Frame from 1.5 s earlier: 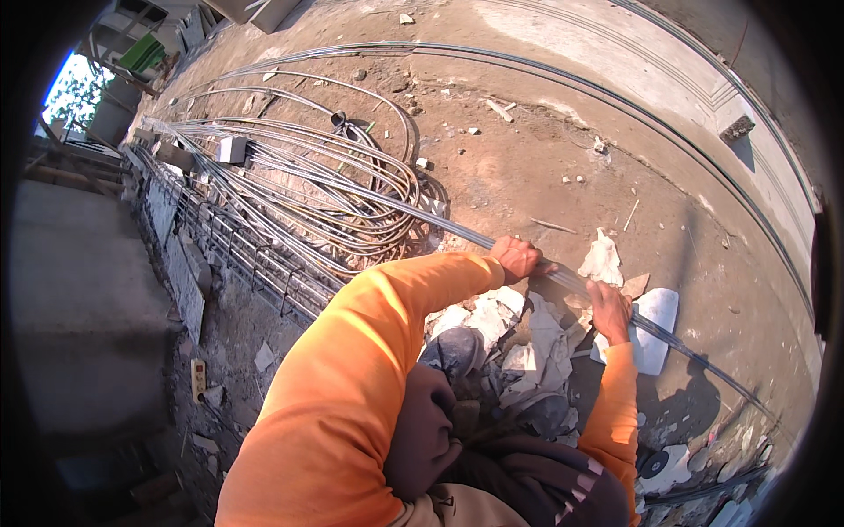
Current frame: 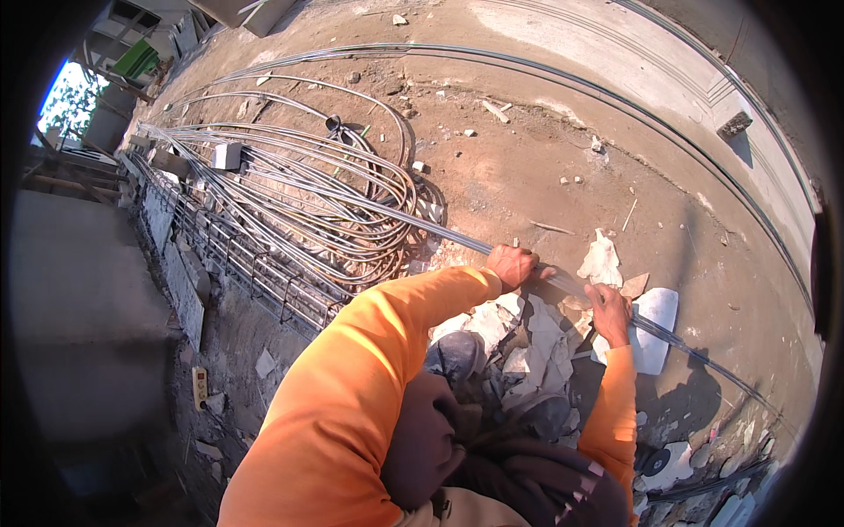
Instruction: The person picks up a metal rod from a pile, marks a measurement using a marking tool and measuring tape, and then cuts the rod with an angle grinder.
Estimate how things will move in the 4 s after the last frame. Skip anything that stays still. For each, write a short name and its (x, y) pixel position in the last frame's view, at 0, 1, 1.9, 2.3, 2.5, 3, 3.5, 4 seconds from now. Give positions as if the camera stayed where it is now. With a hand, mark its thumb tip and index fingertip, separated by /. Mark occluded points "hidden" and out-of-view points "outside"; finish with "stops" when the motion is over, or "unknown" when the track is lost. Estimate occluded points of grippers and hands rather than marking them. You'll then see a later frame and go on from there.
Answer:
angle grinder: (653, 464) (653, 464) (636, 459) (634, 458) (637, 457) (672, 459) (708, 455) (698, 447)
shorter steel rod: (425, 224) (543, 274) (534, 266) (533, 266) (537, 268) (630, 322) stops
long steel rod: (455, 238) (549, 279) (554, 279) (554, 279) (556, 280) (623, 319) (616, 313) (616, 313)
long steel rod: (455, 236) (550, 277) (556, 276) (557, 276) (559, 277) (626, 317) (618, 311) (618, 311)
left hand: (549, 272)/(524, 267) (529, 260)/(508, 259) (531, 257)/(510, 256) (532, 254)/(511, 253) (534, 256)/(515, 256) (599, 354)/(603, 344) (641, 451)/(673, 426) (605, 446)/(648, 431)
right hand: (586, 285)/(590, 293) (577, 287)/(584, 286) (614, 456)/(612, 465) (611, 448)/(608, 457) (613, 450)/(609, 452) (659, 452)/(652, 446) (702, 446)/(700, 439) (680, 437)/(676, 433)

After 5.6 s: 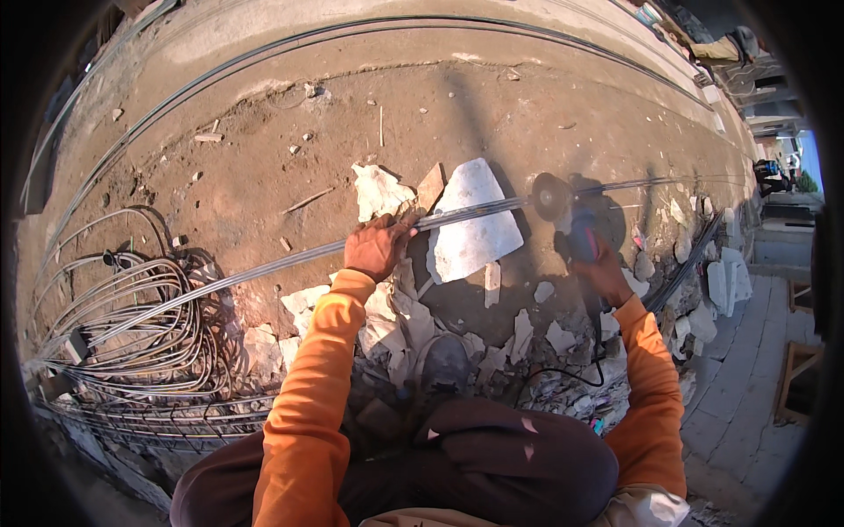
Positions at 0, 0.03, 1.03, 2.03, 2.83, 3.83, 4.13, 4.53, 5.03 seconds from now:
angle grinder: (582, 240) (581, 240) (577, 239) (603, 263) (608, 318) (597, 317) (590, 315) (590, 305) (593, 303)
shorter steel rod: (297, 256) (296, 256) (295, 256) (272, 258) (217, 225) (278, 145) stops
long steel rod: (336, 249) (336, 250) (334, 248) (319, 252) (268, 265) (300, 261) (310, 258) (314, 267) (328, 273)
long steel rod: (343, 245) (342, 246) (341, 244) (331, 245) (267, 263) (313, 254) (324, 251) (328, 248) (357, 240)
left hand: (412, 235)/(418, 212) (412, 235)/(418, 212) (413, 234)/(421, 211) (407, 224)/(402, 212) (387, 173)/(394, 169) (412, 211)/(394, 216) (422, 223)/(403, 230) (419, 225)/(400, 230) (431, 231)/(416, 224)
right hand: (574, 265)/(578, 239) (574, 264)/(578, 238) (574, 263)/(579, 233) (595, 289)/(603, 260) (595, 331)/(599, 328) (584, 333)/(587, 328) (579, 332)/(584, 322) (578, 324)/(585, 306) (582, 324)/(590, 297)

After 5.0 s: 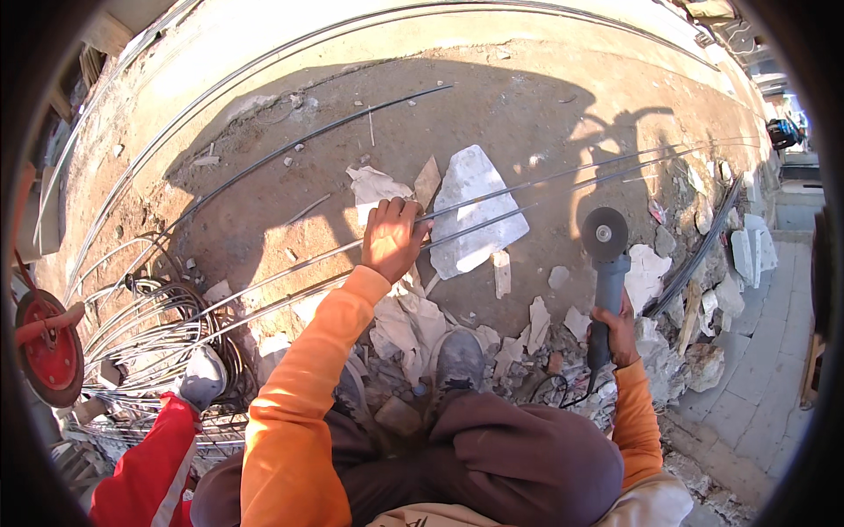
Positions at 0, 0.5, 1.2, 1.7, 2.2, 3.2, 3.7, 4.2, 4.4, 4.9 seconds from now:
angle grinder: (608, 286) (605, 274) (595, 261) (594, 256) (594, 253) stops
long steel rod: (330, 281) (355, 300) (357, 292) (356, 292) (357, 292) (356, 294) (354, 294) stops
long steel rod: (353, 245) (377, 233) stops
left hand: (428, 227)/(413, 221) (446, 268)/(433, 268) (446, 264)/(435, 260) stops
right hand: (597, 310)/(605, 280) (596, 303)/(601, 275) (591, 291)/(594, 265) (591, 287)/(594, 259) (589, 283)/(593, 255) stops

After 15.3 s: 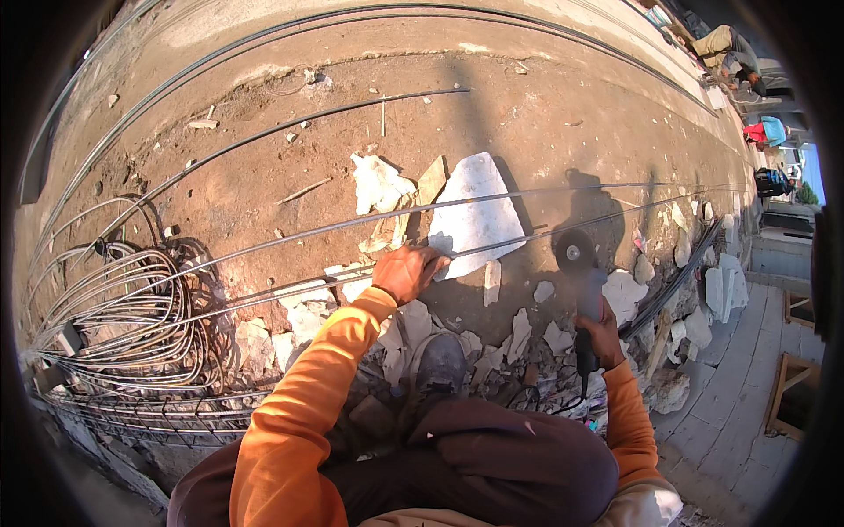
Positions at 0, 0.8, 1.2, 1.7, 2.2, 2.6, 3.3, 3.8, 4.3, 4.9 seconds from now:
angle grinder: (587, 292) (599, 286) (599, 290) (595, 289) (594, 292) (593, 291) (590, 280) (578, 245) (574, 238) (572, 237)
long steel rod: (336, 282) (327, 327) stops
left hand: (447, 262)/(432, 262) (394, 223)/(389, 209) (396, 220)/(391, 213) (399, 220)/(391, 225) (400, 215)/(382, 226) (400, 214)/(378, 226) (402, 216)/(376, 235) (406, 215)/(384, 230) stops
right hand: (578, 319)/(583, 297) (589, 310)/(594, 287) (588, 312)/(593, 291) (584, 313)/(590, 290) (581, 315)/(588, 290) (580, 315)/(588, 290) (578, 302)/(585, 278) (569, 272)/(575, 249) (564, 262)/(570, 239) (563, 261)/(570, 238)

